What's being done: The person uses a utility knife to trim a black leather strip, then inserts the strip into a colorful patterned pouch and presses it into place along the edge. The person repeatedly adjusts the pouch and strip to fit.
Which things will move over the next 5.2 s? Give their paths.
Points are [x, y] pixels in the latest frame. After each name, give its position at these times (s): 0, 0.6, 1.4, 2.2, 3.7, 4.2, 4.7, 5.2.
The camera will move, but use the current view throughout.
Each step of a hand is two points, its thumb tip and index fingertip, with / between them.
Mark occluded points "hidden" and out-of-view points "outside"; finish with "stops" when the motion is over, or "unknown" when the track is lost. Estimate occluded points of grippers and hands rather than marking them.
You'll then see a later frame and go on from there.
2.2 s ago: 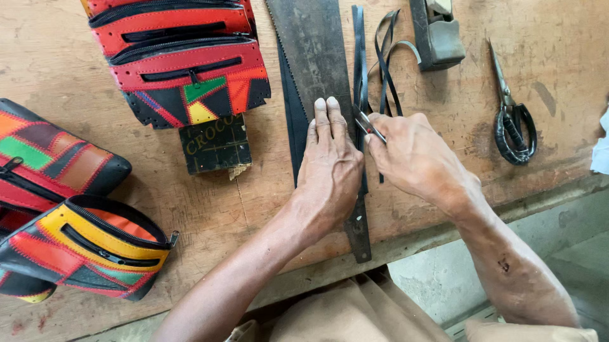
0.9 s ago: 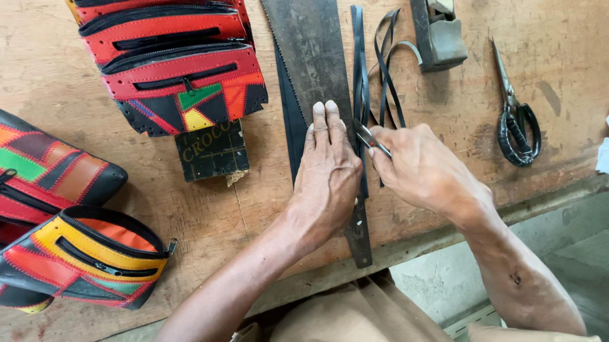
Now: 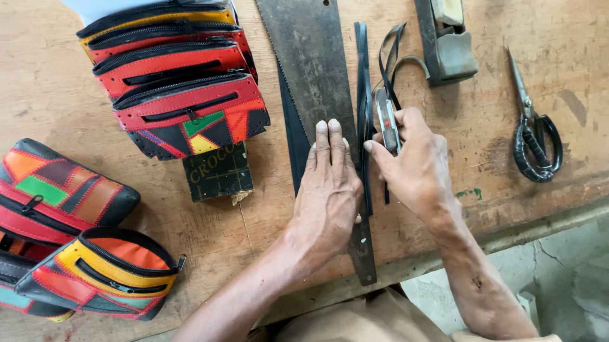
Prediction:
metal utility knife: [388, 125] [409, 116] [471, 190] [513, 153] [470, 136] [486, 155] [481, 144] [482, 127]
sharpening stones in dark holder: [445, 33] [445, 33] [445, 33] [454, 24] [446, 104] [453, 107] [451, 105] [448, 104]
bunch of thin black leather strips: [364, 100] [364, 100] [364, 123] [322, 57] stops
left hand: [343, 191]/[340, 139] [350, 216]/[344, 133] [414, 113]/[415, 73] [478, 92]/[494, 6] [410, 157]/[419, 90] [414, 155]/[424, 87] [410, 155]/[417, 88] [408, 155]/[417, 90]
right hand: [370, 147]/[387, 129] [379, 131]/[397, 115] [483, 184]/[460, 168] [517, 149]/[506, 126] [493, 160]/[449, 135] [484, 158]/[465, 124] [479, 151]/[459, 120] [485, 145]/[459, 132]

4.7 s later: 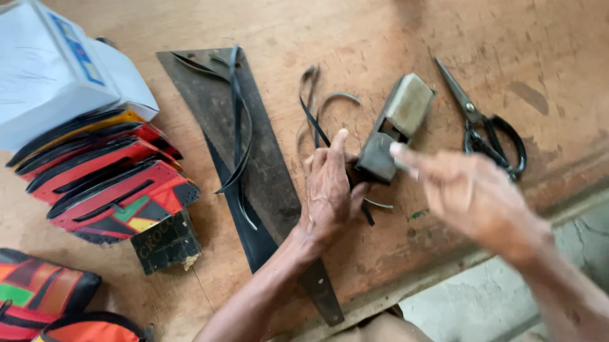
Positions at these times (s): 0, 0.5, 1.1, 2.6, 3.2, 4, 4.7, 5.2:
metal utility knife: [426, 168] [425, 149] [445, 145] [446, 121] [418, 184] [458, 167] [457, 172] [457, 172]
sharpening stones in dark holder: [396, 129] [389, 131] [391, 132] [385, 105] stops
left hand: [366, 190]/[341, 132] [363, 191]/[339, 135] [361, 190]/[339, 135] [409, 181]/[381, 143] [336, 184]/[336, 168] [276, 250]/[250, 219] [205, 282]/[209, 266] [183, 238]/[140, 204]
right hand: [426, 176]/[397, 148] [430, 170]/[406, 158] [448, 158]/[410, 151] [441, 117]/[432, 124] [420, 205]/[414, 202] [432, 195]/[442, 185] [334, 239]/[327, 217] [321, 241]/[315, 220]

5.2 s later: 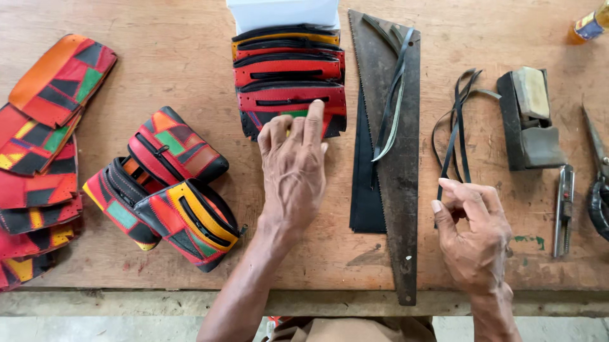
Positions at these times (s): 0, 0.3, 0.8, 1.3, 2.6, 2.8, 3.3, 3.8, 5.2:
red patchwork zippered pouch: [291, 109] [293, 110] [362, 207] [387, 281] [369, 250] [369, 247] [355, 233] [398, 255] [418, 253]
left hand: [321, 149]/[315, 101] [313, 132]/[313, 85] [369, 219]/[365, 197] [395, 260]/[392, 255] [384, 219]/[385, 224] [381, 216]/[380, 221] [355, 193]/[363, 197] [404, 246]/[404, 222] [434, 245]/[431, 233]
right hand: [435, 205]/[444, 181] [438, 203]/[445, 181] [449, 207]/[454, 186] [403, 249]/[401, 221] [404, 135]/[385, 126] [401, 140]/[395, 120] [375, 236]/[379, 205] [433, 253]/[398, 205] [449, 241]/[442, 230]

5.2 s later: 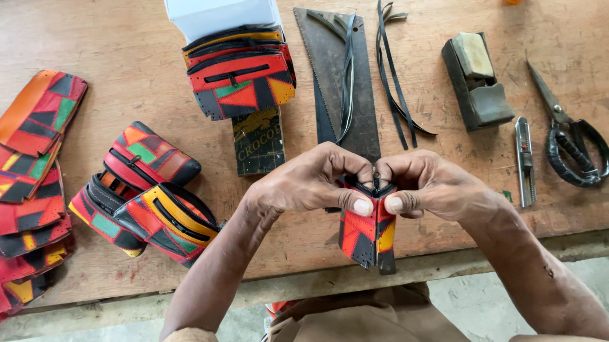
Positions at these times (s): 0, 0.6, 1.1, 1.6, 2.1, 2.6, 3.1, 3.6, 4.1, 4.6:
red patchwork zippered pouch: [368, 222] [378, 209] [378, 202] [375, 201] [380, 201] [382, 202] [378, 202] [374, 196] [375, 191] [384, 161]
left hand: [372, 209]/[374, 201] [376, 201]/[375, 195] [374, 191]/[373, 185] [378, 183]/[377, 182] [378, 188]/[377, 184] [379, 191]/[386, 181] [376, 194]/[389, 177] [374, 194]/[388, 169] [374, 190]/[372, 174] [361, 175]/[371, 180]
right hand: [391, 206]/[389, 199] [392, 203]/[394, 194] [390, 194]/[394, 187] [394, 188]/[391, 185] [394, 190]/[395, 187] [395, 185]/[391, 183] [391, 197]/[387, 188] [394, 198]/[389, 177] [392, 187]/[387, 162] [396, 176]/[387, 151]

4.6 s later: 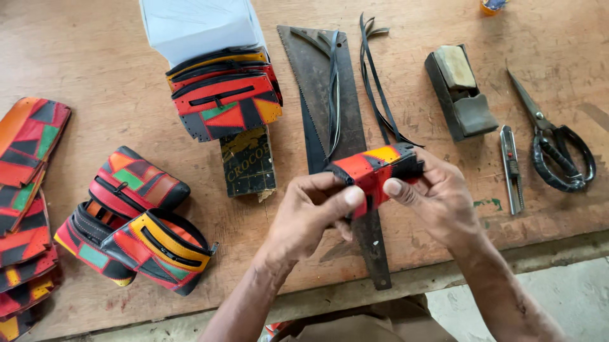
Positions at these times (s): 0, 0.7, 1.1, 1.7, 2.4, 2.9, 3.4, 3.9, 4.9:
red patchwork zippered pouch: [376, 175] [378, 203] stops
left hand: [355, 189]/[364, 193] [373, 218]/[373, 163] [371, 213]/[373, 196] [369, 193]/[375, 195] [374, 208]/[378, 210] [375, 209]/[376, 211] [371, 199]/[370, 201] [374, 205]/[375, 202] [374, 207]/[376, 200]
right hand: [388, 189]/[378, 165] [383, 212]/[378, 198] [388, 207]/[387, 193] [390, 201]/[389, 190] [392, 210]/[395, 208] [391, 213]/[397, 208] [387, 206]/[400, 203] [391, 211]/[388, 204] [393, 204]/[396, 203]

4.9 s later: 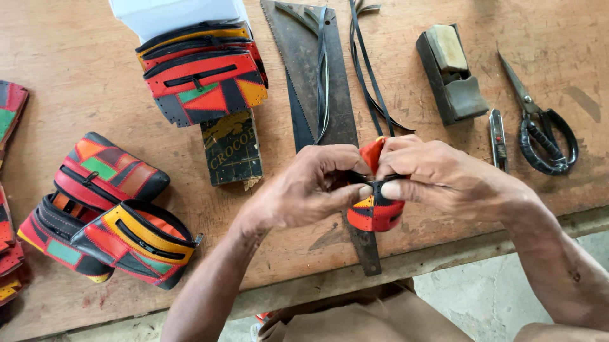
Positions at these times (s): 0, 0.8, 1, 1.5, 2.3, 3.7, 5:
red patchwork zippered pouch: [374, 190] [385, 194] [384, 196] [384, 197] [388, 204] [352, 212] [347, 213]
left hand: [366, 194]/[367, 186] [372, 194]/[375, 186] [371, 201]/[375, 185] [376, 183]/[379, 181] [373, 183]/[374, 186] [341, 192]/[337, 187] [352, 214]/[351, 204]
right hand: [385, 191]/[387, 188] [388, 179]/[395, 187] [399, 189]/[397, 190] [391, 195]/[387, 186] [388, 181]/[392, 187] [383, 212]/[372, 201] [367, 222]/[369, 212]

